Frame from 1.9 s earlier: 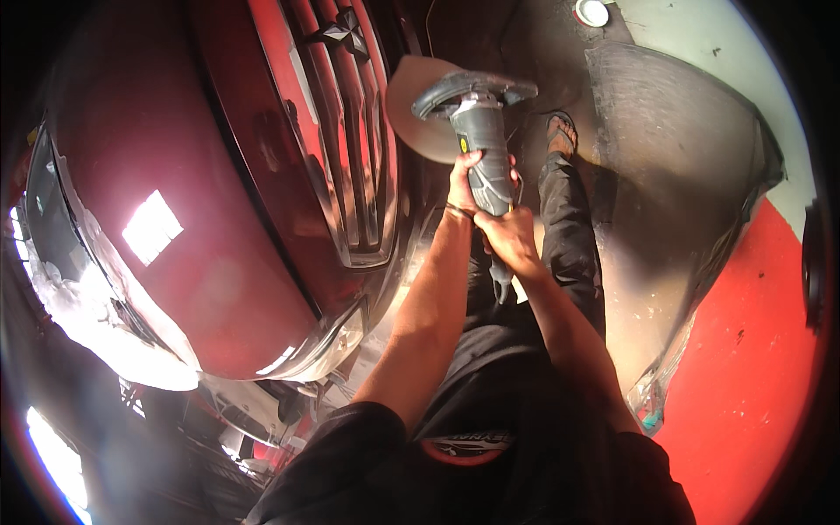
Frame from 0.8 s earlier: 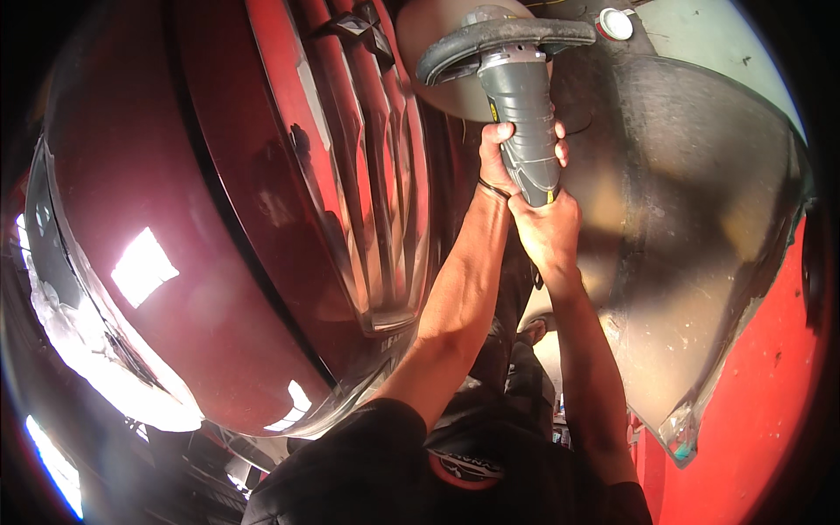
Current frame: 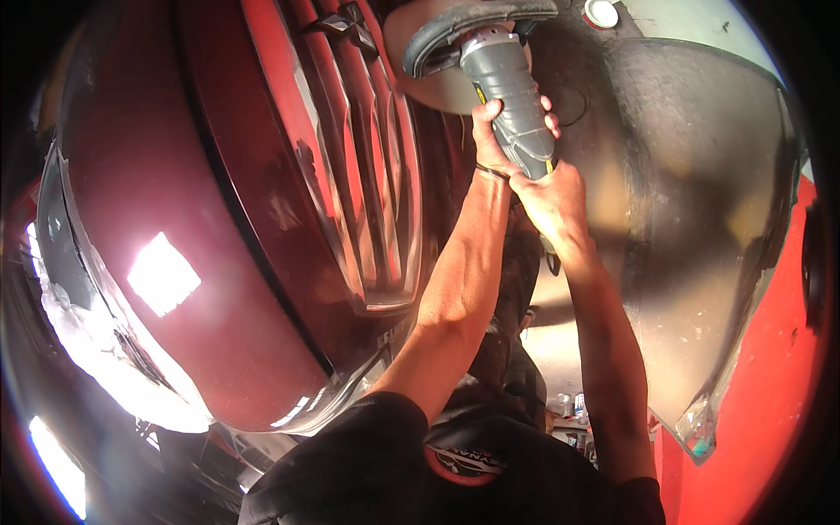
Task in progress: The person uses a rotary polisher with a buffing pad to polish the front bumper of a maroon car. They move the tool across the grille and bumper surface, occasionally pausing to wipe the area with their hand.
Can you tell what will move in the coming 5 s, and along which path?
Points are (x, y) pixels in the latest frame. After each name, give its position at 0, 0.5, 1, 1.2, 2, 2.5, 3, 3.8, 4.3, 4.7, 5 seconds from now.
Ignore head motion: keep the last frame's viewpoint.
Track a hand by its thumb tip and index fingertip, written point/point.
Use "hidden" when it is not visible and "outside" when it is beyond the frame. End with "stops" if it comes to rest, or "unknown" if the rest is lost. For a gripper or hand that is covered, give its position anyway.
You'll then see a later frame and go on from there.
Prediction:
grey rotary polisher with buffing pad: (496, 66) (513, 145) (511, 119) (498, 81) (496, 31) outside (503, 70) outside (513, 78) outside outside
left hand: (487, 100)/(534, 85) (505, 192)/(546, 172) (509, 160)/(545, 143) (496, 123)/(536, 103) (521, 82)/(551, 40) (508, 12)/outside (549, 87)/(534, 87) outside (552, 94)/(547, 92) outside outside
right hand: (518, 173)/(527, 171) (519, 249)/(530, 239) (519, 225)/(526, 222) (517, 193)/(525, 186) (546, 149)/(556, 129) (549, 89)/(553, 75) (557, 172)/(557, 173) (530, 73)/(526, 72) (562, 174)/(564, 178) outside (538, 41)/(542, 43)

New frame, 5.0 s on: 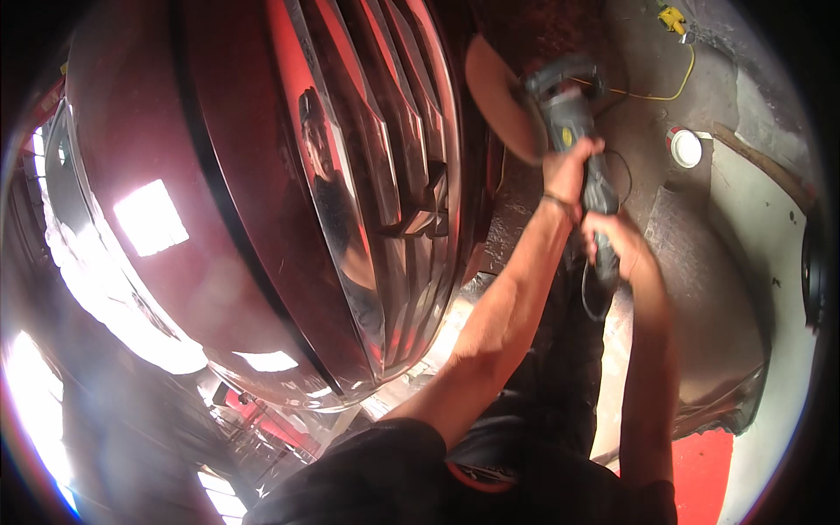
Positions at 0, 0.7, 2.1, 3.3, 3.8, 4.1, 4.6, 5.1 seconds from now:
grey rotary polisher with buffing pad: (563, 115) (558, 160) (552, 104) (525, 266) (522, 213) (528, 163) (525, 84) (493, 4)
left hand: (592, 142)/(591, 150) (586, 195)/(584, 194) (581, 129)/(581, 138) (536, 288)/(531, 290) (536, 248)/(524, 242) (543, 198)/(532, 200) (547, 109)/(537, 121) (523, 14)/(521, 31)
right hand: (582, 228)/(585, 228) (568, 268)/(569, 265) (573, 219)/(576, 230) (513, 349)/(512, 355) (500, 314)/(498, 318) (512, 269)/(510, 273) (527, 178)/(529, 185) (514, 103)/(519, 112)

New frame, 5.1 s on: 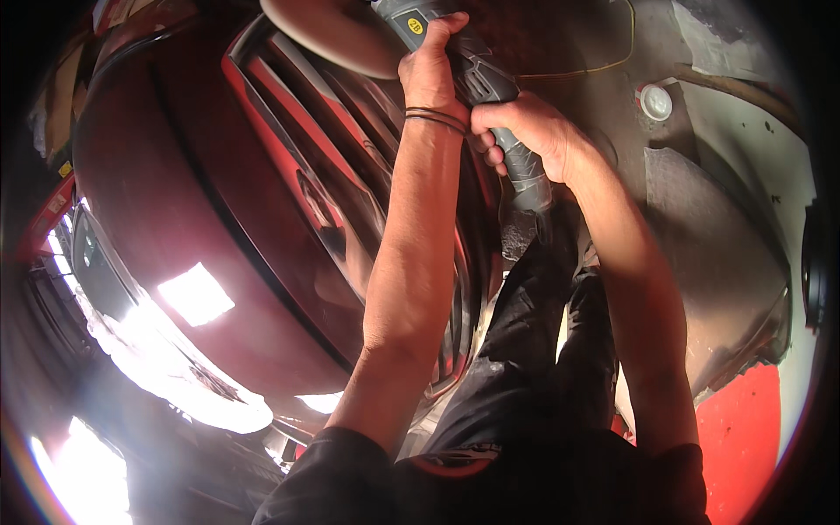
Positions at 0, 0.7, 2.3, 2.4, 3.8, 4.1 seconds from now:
grey rotary polisher with buffing pad: (420, 24) (527, 214) (525, 73) (515, 92) (527, 337) (519, 350)
left hand: (456, 21)/(461, 35) (556, 246)/(547, 236) (506, 42)/(537, 45) (537, 105)/(561, 107) (543, 357)/(537, 344) (529, 380)/(527, 364)
right hand: (475, 131)/(483, 138) (545, 316)/(548, 318) (539, 137)/(553, 149) (564, 198)/(570, 204) (530, 388)/(529, 389) (515, 394)/(514, 392)

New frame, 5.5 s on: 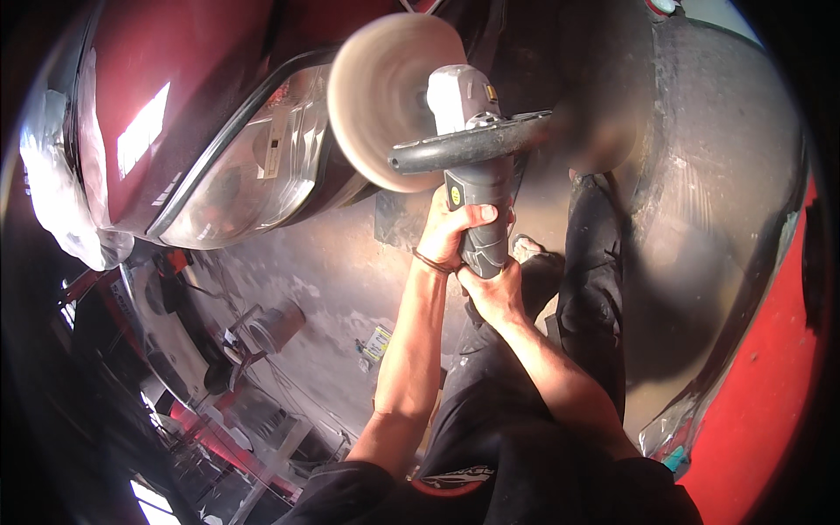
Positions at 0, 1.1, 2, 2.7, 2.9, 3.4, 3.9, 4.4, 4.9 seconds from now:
grey rotary polisher with buffing pad: (470, 157) (477, 195) (544, 67) (489, 155) (462, 206) (519, 126) (463, 222) (540, 151) (528, 144)
left hand: (491, 212)/(497, 188) (506, 241)/(511, 216) (570, 97)/(564, 96) (516, 193)/(500, 181) (484, 242)/(472, 224) (537, 178)/(534, 150) (503, 243)/(491, 210) (599, 148)/(567, 112) (576, 91)/(537, 74)
right hand: (461, 267)/(466, 265) (490, 293)/(499, 280) (538, 169)/(542, 170) (462, 257)/(462, 258) (438, 299)/(441, 300) (505, 218)/(515, 211) (514, 254)/(522, 234) (627, 141)/(617, 116) (628, 81)/(595, 53)

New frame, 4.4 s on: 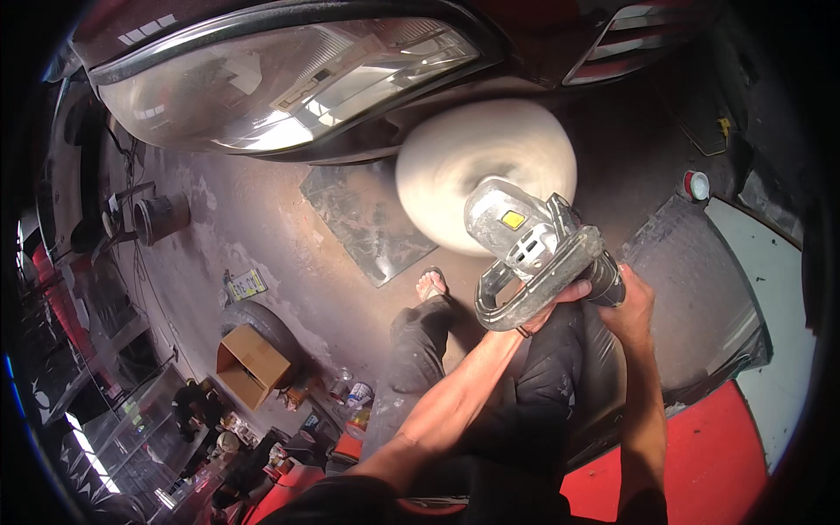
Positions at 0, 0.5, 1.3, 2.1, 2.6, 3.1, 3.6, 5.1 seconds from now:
grey rotary polisher with buffing pad: (532, 243) (537, 243) (582, 236) (534, 238) (666, 207) (611, 231) (618, 208) (454, 193)
left hand: (586, 287)/(580, 236) (621, 258)/(593, 201) (676, 253)/(636, 198) (617, 246)/(588, 198) (738, 262)/(707, 194) (700, 258)/(668, 201) (676, 252)/(665, 221) (518, 244)/(509, 186)
right hand: (602, 285)/(611, 265) (643, 254)/(642, 219) (677, 254)/(682, 219) (648, 241)/(643, 210) (742, 245)/(752, 210) (702, 264)/(707, 228) (667, 255)/(673, 240) (514, 231)/(521, 215)

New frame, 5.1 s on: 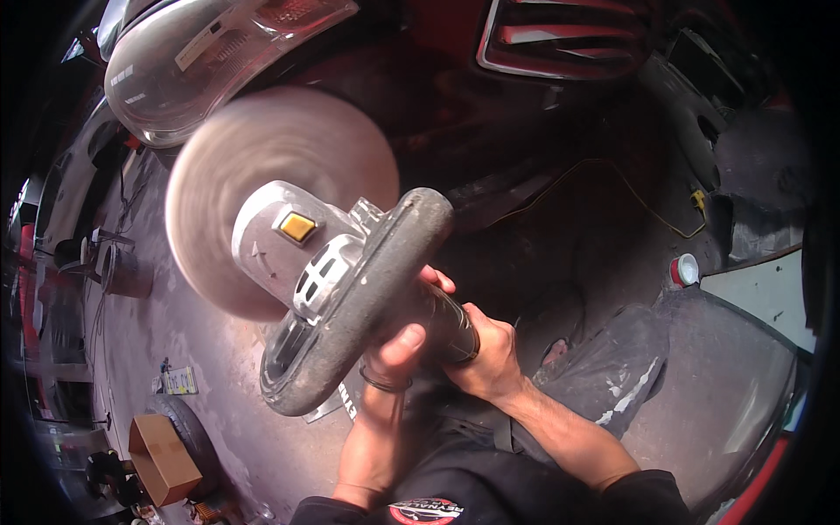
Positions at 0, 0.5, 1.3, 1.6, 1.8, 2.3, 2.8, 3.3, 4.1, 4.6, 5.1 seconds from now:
grey rotary polisher with buffing pad: (339, 269) (545, 247) (301, 261) (295, 270) (399, 215) (324, 252) (470, 245) (586, 194) (580, 194) (490, 248) (426, 271)
left hand: (417, 336)/(410, 256) (564, 336)/(560, 294) (370, 335)/(385, 255) (331, 343)/(375, 244) (479, 326)/(504, 233) (389, 333)/(404, 254) (515, 317)/(515, 268) (600, 245)/(583, 223) (579, 242)/(548, 203) (496, 308)/(477, 268) (434, 324)/(424, 306)
right hand: (438, 342)/(447, 317) (513, 361)/(531, 342) (434, 356)/(450, 330) (470, 357)/(486, 331) (524, 351)/(545, 325) (439, 347)/(458, 328) (470, 337)/(491, 313) (523, 284)/(522, 290) (516, 267)/(507, 260) (413, 330)/(415, 320) (390, 345)/(411, 322)

